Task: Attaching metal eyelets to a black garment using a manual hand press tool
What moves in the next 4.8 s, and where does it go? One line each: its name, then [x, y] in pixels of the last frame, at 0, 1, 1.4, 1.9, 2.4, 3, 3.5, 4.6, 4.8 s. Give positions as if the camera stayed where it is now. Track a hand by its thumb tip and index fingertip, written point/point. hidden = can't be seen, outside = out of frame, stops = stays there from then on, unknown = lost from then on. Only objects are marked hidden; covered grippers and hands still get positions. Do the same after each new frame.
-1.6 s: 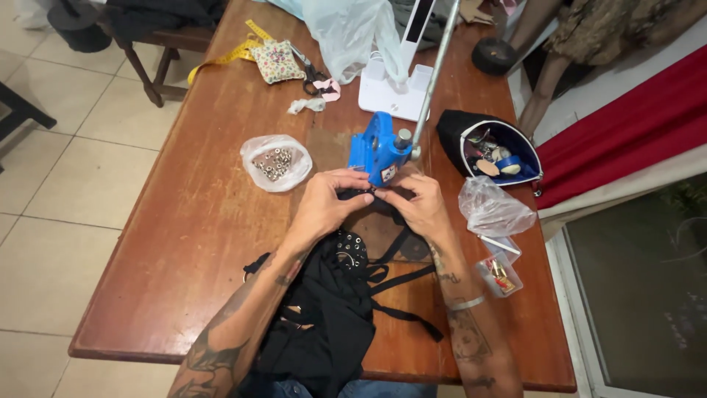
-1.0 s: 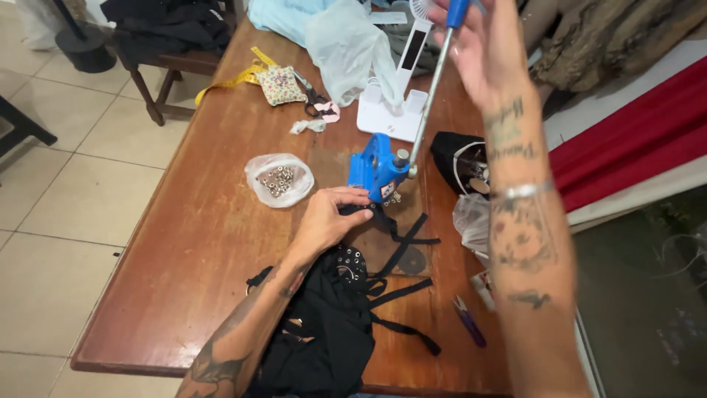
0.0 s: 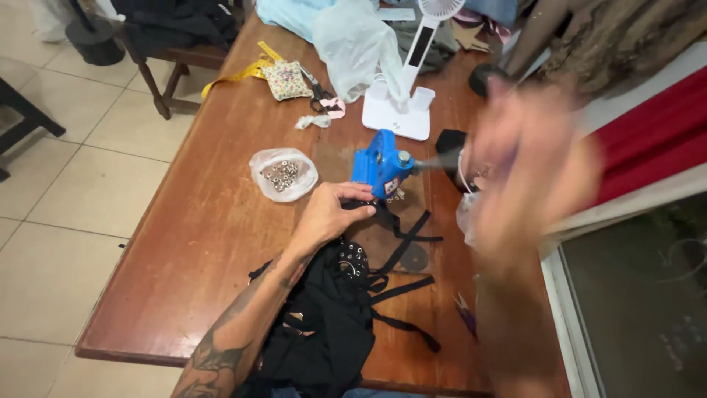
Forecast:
metal press lever with blue grip: [464, 158] [443, 81] stops
small metal eyelet: hidden hidden hidden hidden hidden [273, 182] [378, 203] stops
left hand: [374, 210]/[374, 198] [368, 195]/[365, 205] [368, 205]/[364, 210] [363, 241]/[360, 238] [360, 255]/[352, 246] [361, 253]/[346, 234] [362, 251]/[359, 244] stops
right hand: [551, 138]/[494, 160] [379, 203]/[382, 208] [387, 205]/[389, 212] [380, 247]/[384, 234] [285, 178]/[274, 174] [276, 191]/[272, 185] [384, 203]/[395, 195] [402, 182]/[404, 177] [408, 183]/[408, 179]

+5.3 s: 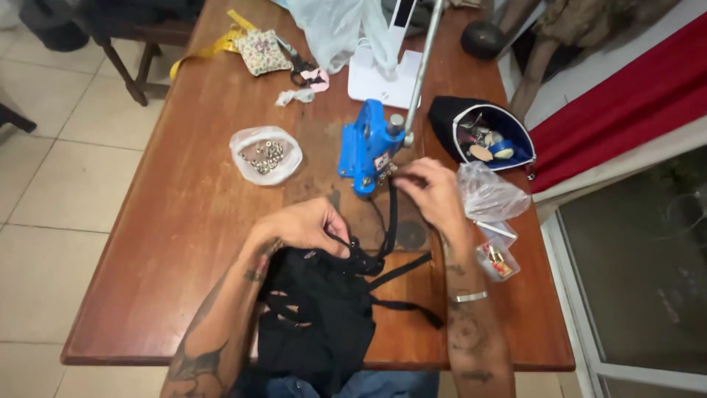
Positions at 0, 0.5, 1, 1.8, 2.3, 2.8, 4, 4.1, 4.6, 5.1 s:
left hand: [346, 249]/[349, 244] [350, 244]/[348, 241] [350, 243]/[348, 238] [353, 196]/[354, 202] [359, 171]/[355, 178] [359, 178]/[354, 181] [367, 187]/[365, 173] stops
right hand: [396, 177]/[400, 169] [382, 178]/[384, 173] [372, 178]/[382, 175] [376, 200]/[371, 204] [372, 170]/[373, 177] [368, 173]/[374, 177] [397, 175]/[399, 172] [419, 164]/[423, 160] [402, 171]/[421, 163] [420, 173]/[423, 166]

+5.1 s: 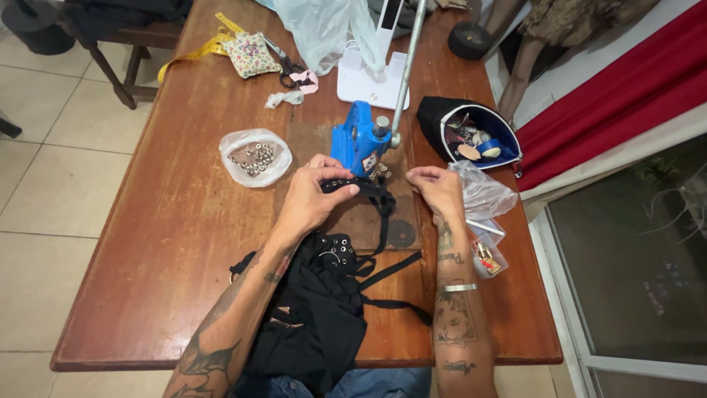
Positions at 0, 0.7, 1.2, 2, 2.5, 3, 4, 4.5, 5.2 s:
left hand: [356, 192]/[354, 177] [357, 192]/[353, 176] [357, 191]/[354, 175] [356, 190]/[353, 173] [357, 191]/[354, 174] [355, 189]/[355, 176] [357, 176]/[355, 172] [355, 178]/[357, 170] [349, 184]/[356, 181]
right hand: [409, 175]/[413, 169] [414, 172]/[415, 170] [408, 175]/[408, 176] [358, 179]/[364, 181] [354, 186]/[371, 185] [359, 184]/[369, 180] [360, 185]/[361, 182] [359, 185]/[368, 182] [356, 184]/[367, 181]

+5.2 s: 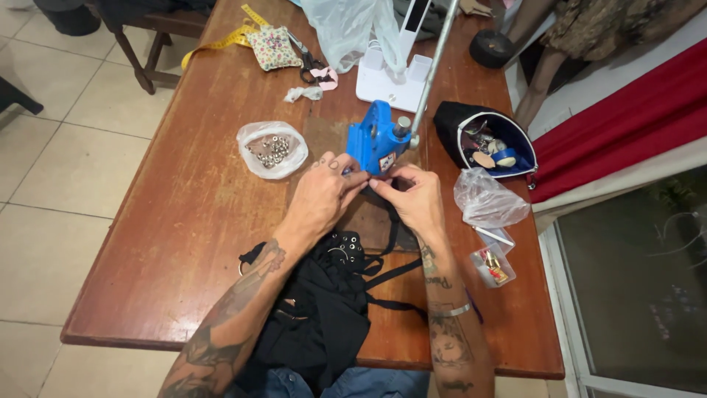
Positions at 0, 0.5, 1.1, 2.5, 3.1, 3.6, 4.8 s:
metal press lever with blue grip: [441, 48] [441, 48] [441, 48] [477, 68] [418, 219] [406, 249] [446, 41]
left hand: [364, 185]/[370, 182] [364, 186]/[369, 179] [362, 189]/[368, 179] [367, 185]/[371, 175] [366, 186]/[371, 176] [366, 184]/[372, 175] [359, 169]/[357, 177]
right hand: [370, 186]/[381, 183] [366, 183]/[379, 176] [363, 188]/[376, 182] outside [438, 342]/[427, 327] [376, 354]/[377, 348] [381, 181]/[382, 186]

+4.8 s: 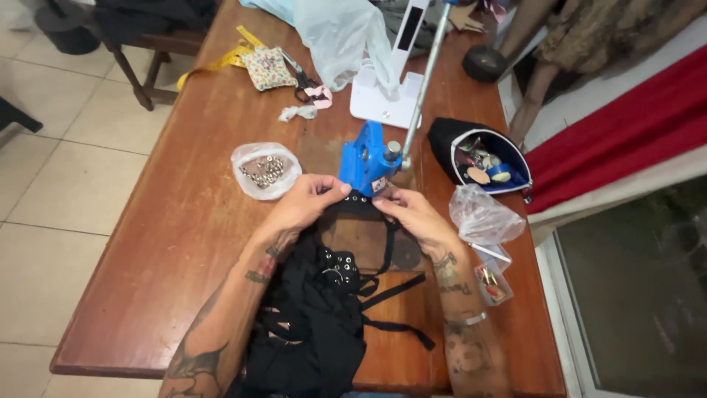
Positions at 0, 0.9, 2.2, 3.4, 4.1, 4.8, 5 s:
black garment with straps: [310, 310] [312, 317] [312, 326] [315, 322] stops
small metal eyelet: hidden hidden [256, 163] [368, 205] [368, 205] hidden hidden
left hand: [351, 189]/[350, 198] [349, 246]/[344, 243] [347, 237]/[336, 228] [350, 245]/[350, 241] [363, 215]/[360, 219] [363, 195]/[363, 199] [363, 196]/[360, 200]
right hand: [373, 200]/[376, 206] [369, 253]/[370, 248] [263, 170]/[253, 162] [382, 227]/[387, 215] [376, 213]/[371, 220] [375, 191]/[381, 204] [374, 195]/[377, 202]

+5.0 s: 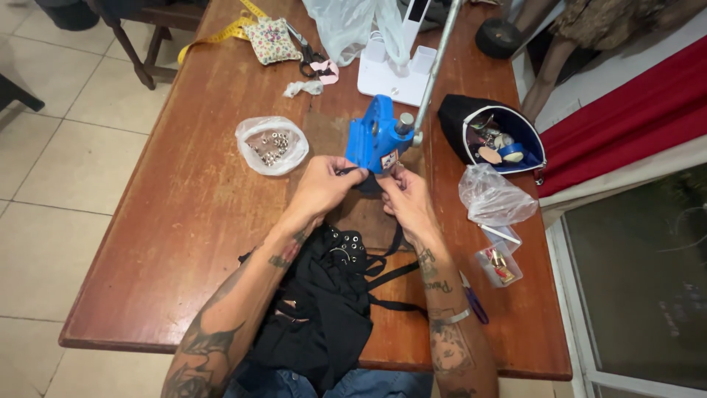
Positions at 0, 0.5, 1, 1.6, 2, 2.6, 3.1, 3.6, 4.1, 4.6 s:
left hand: [365, 174]/[361, 178] [364, 178]/[358, 178] [373, 186]/[371, 169] [373, 187]/[370, 179] [371, 186]/[369, 178] [371, 185]/[369, 177] [371, 185]/[370, 176] [371, 186]/[371, 176] [365, 177]/[372, 176] [368, 179]/[375, 172]
right hand: [376, 172]/[379, 181] [381, 178]/[381, 176] [375, 179]/[377, 177] [409, 173]/[422, 167] [417, 173]/[427, 169] [419, 175]/[425, 170] [403, 171]/[405, 167] [374, 180]/[378, 181] [376, 185]/[374, 180] [376, 182]/[380, 179]

